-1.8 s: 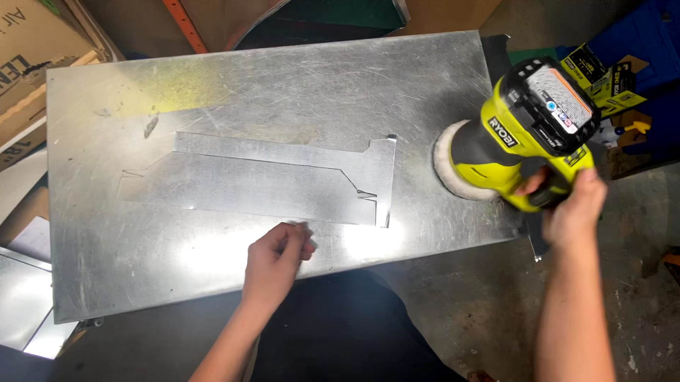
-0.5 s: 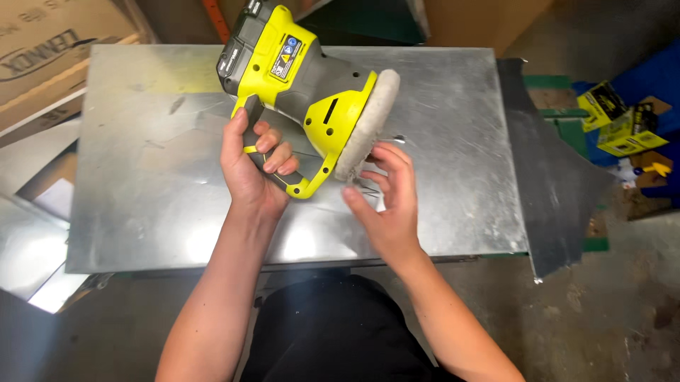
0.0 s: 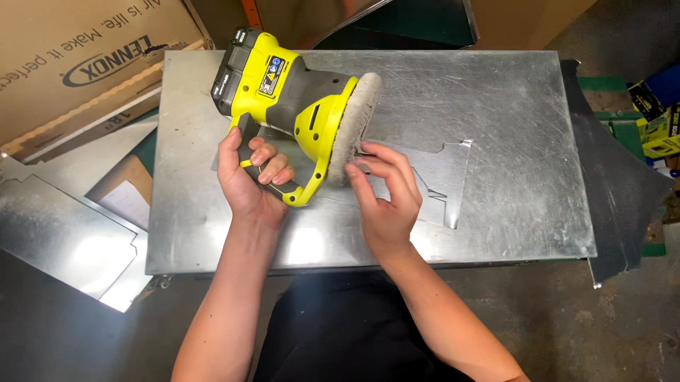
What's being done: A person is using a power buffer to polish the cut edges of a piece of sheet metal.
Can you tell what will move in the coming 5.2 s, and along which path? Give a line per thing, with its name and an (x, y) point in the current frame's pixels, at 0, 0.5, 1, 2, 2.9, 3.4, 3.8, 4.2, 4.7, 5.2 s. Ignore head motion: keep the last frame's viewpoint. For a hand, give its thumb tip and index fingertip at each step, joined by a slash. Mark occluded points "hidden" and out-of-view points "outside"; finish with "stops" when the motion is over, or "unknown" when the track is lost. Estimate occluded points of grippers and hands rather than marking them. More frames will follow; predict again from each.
yellow-green cordless power buffer: (294, 109) (234, 111) (211, 118) (225, 128) (238, 119) (259, 123) (254, 127) (220, 129) (214, 130) (229, 131)
cut sheet metal piece with marked outline: (345, 183) (345, 183) (350, 179) (343, 175) (340, 170) (339, 171) (331, 170) (328, 170) (323, 176) (348, 184)
left hand: (233, 130)/(252, 146) (181, 133)/(194, 151) (215, 154)/(205, 175) (217, 183)/(236, 188) (257, 167)/(242, 178) (281, 173)/(264, 184) (269, 175)/(252, 186) (241, 176)/(228, 189) (230, 179)/(217, 193) (240, 182)/(226, 193)
right hand: (349, 164)/(357, 161) (364, 156)/(381, 129) (375, 181)/(380, 160) (377, 176)/(382, 150) (378, 172)/(383, 146) (377, 171)/(382, 146) (377, 171)/(381, 147) (378, 171)/(382, 147) (437, 167)/(435, 152) (464, 175)/(462, 161)

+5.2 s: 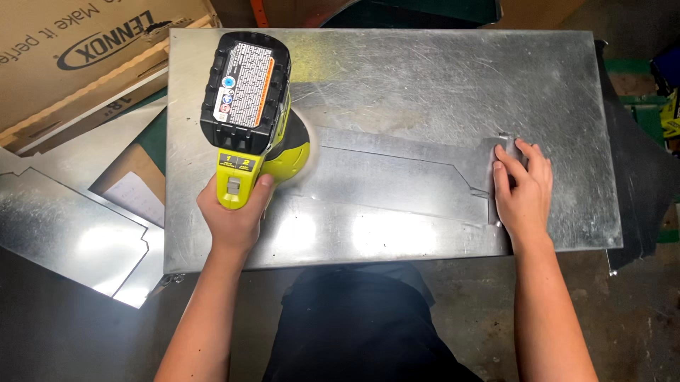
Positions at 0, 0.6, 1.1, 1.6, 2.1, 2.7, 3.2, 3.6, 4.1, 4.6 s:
yellow-green cordless power buffer: (255, 122) (304, 131) (346, 133) (410, 150) (433, 161) (493, 174) (504, 174) (533, 165) (541, 152) (526, 158)
cut sheet metal piece with marked outline: (380, 177) (382, 178) (392, 177) (395, 177) (405, 178) (413, 181) (424, 184) stops
left hand: (268, 178)/(252, 189) (312, 186)/(294, 197) (347, 193)/(329, 202) (411, 205)/(392, 210) (432, 218)/(411, 225) (486, 226)/(465, 234) (498, 227)/(477, 240) (530, 215)/(505, 225) (535, 200)/(512, 211) (525, 210)/(503, 221)
right hand: (497, 166)/(496, 151) (498, 166)/(496, 151) (502, 165)/(502, 152) (503, 166)/(502, 154) (514, 168)/(509, 157) (511, 156)/(512, 149) (525, 140)/(525, 141) (514, 138)/(519, 140) (511, 137)/(512, 136) (516, 135)/(514, 135)

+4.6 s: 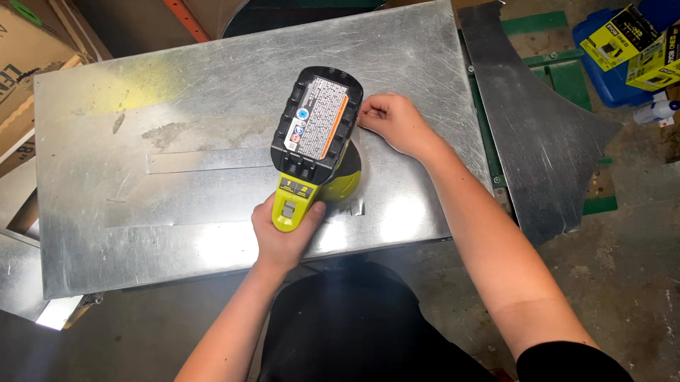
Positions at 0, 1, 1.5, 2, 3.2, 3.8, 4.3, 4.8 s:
yellow-green cordless power buffer: (316, 149) (242, 176) (155, 178) (93, 172) (108, 155) (114, 137) (141, 154) (143, 161)
cut sheet metal piece with marked outline: (244, 186) (252, 182) (261, 179) (259, 174) (266, 176) (239, 170) stops
left hand: (322, 202)/(304, 216) (251, 229)/(237, 239) (167, 231)/(158, 243) (109, 225)/(99, 235) (120, 207)/(107, 222) (127, 190)/(116, 206) (146, 207)/(130, 221) (145, 213)/(133, 224)
right hand: (356, 121)/(357, 121) (350, 117)/(361, 112) (351, 104)/(366, 105) (358, 119)/(365, 103) (323, 175)/(361, 142) (294, 159)/(331, 129) (292, 161)/(329, 130) (309, 195)/(329, 131)

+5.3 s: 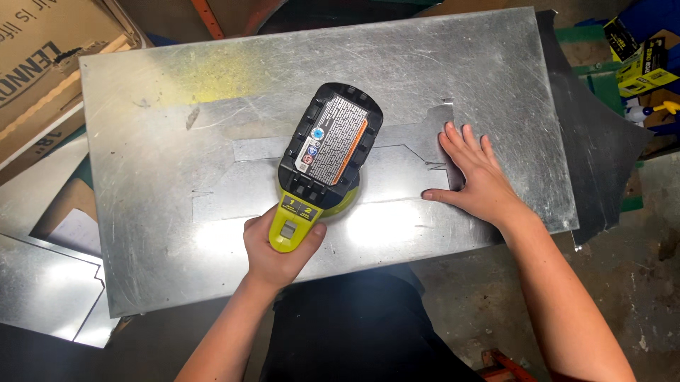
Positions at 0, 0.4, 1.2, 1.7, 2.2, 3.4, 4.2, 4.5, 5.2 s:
yellow-green cordless power buffer: (324, 168) (348, 164) (411, 161) (448, 163) (453, 161) (489, 110) (480, 110) (483, 127) (441, 150)
cut sheet metal piece with marked outline: (324, 173) (334, 170) (344, 170) (358, 169) (355, 168) (356, 157) (347, 159) (340, 161) (338, 165)
left hand: (319, 226)/(305, 231) (349, 222)/(335, 230) (418, 216)/(404, 227) (451, 220)/(440, 223) (455, 218)/(442, 220) (489, 161)/(472, 178) (482, 160)/(465, 178) (483, 179)/(468, 191) (445, 205)/(430, 215)
right hand: (421, 198)/(439, 135) (454, 203)/(447, 140) (473, 194)/(457, 146) (486, 197)/(470, 132) (474, 111)/(471, 99) (462, 103)/(472, 105) (459, 106)/(464, 107) (456, 104)/(469, 108) (465, 103)/(462, 100)

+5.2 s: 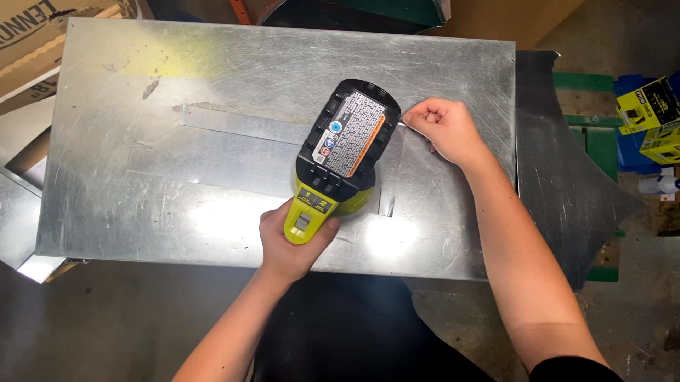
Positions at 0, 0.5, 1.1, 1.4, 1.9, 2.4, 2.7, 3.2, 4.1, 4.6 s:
yellow-green cordless power buffer: (343, 161) (264, 154) (153, 141) (119, 139) (91, 136) (89, 136) (115, 131) (153, 116) (248, 115) (291, 122)
cut sheet metal piece with marked outline: (271, 159) (269, 161) (281, 158) (269, 168) (263, 165) (263, 163) (262, 161) (264, 161) (264, 161) (252, 158)
left hand: (335, 217)/(319, 224) (261, 207)/(245, 218) (156, 195)/(139, 212) (122, 195)/(106, 210) (97, 191)/(84, 208) (96, 192)/(81, 207) (119, 187)/(104, 202) (155, 173)/(137, 187) (239, 169)/(219, 182) (277, 173)/(256, 185)
right hand: (410, 123)/(409, 120) (405, 121)/(406, 115) (398, 118)/(404, 112) (363, 170)/(372, 156) (332, 200)/(368, 159) (330, 199)/(367, 164) (329, 198)/(366, 164) (329, 196)/(369, 162) (335, 196)/(375, 160) (338, 198)/(379, 160)

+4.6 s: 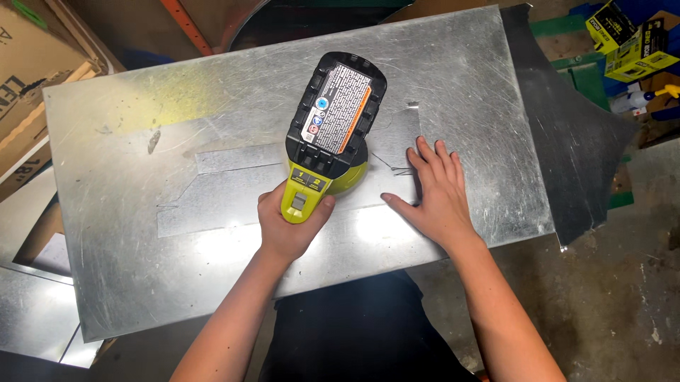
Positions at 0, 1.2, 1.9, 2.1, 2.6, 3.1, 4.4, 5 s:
yellow-green cordless power buffer: (333, 138) (412, 118) (429, 139) (422, 144) (375, 154) (308, 158) (191, 190) (166, 193)
cut sheet metal piece with marked outline: (285, 183) (309, 176) (308, 179) (308, 179) (296, 184) stops
left hand: (331, 192)/(313, 210) (405, 170)/(388, 182) (420, 191)/(404, 197) (411, 195)/(394, 200) (367, 207)/(350, 216) (311, 211)/(295, 224) (195, 245)/(184, 258) (177, 249)/(166, 266)
right hand: (381, 198)/(409, 151) (398, 202)/(436, 165) (389, 212)/(448, 158) (392, 214)/(450, 158) (409, 196)/(423, 161) (394, 200)/(404, 173) (384, 202)/(396, 178) (386, 201)/(397, 178)

